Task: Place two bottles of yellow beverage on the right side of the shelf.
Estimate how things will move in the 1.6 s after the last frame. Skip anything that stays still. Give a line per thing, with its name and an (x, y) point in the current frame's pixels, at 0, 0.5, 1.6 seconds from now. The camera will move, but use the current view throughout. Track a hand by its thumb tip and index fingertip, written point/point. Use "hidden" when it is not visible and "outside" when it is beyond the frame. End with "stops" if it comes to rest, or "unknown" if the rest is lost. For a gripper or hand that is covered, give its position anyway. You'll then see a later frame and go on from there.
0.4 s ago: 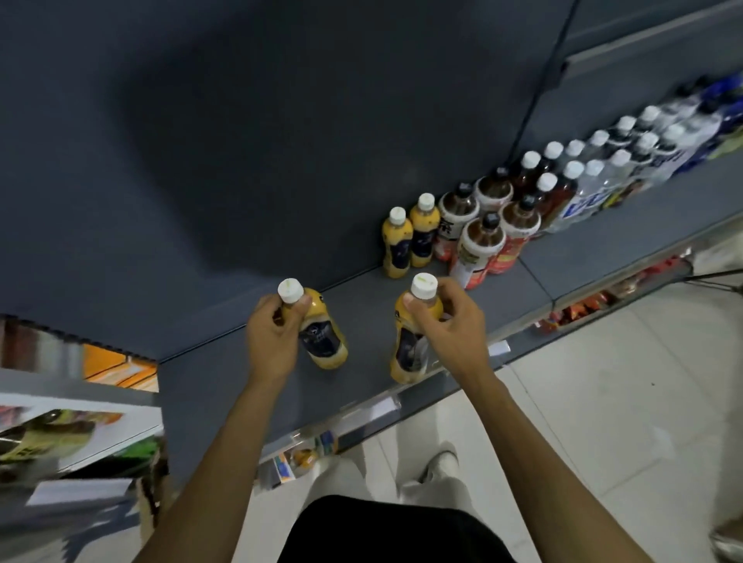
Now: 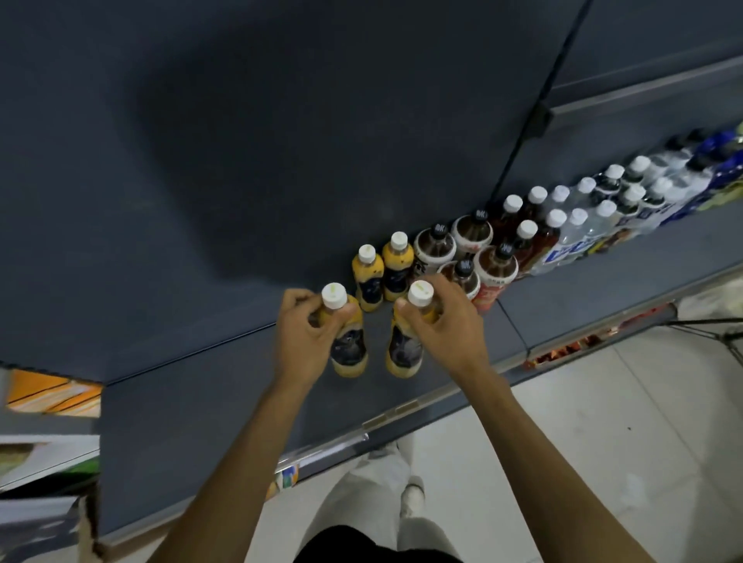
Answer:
yellow beverage bottle with white cap: (344, 333) (371, 303) (381, 282)
yellow beverage bottle with white cap: (410, 332) (406, 295) (408, 277)
left hand: (348, 305)/(337, 313) (377, 289)/(367, 286) (393, 274)/(379, 275)
right hand: (400, 298)/(414, 293) (394, 293)/(403, 276) (402, 271)/(407, 259)

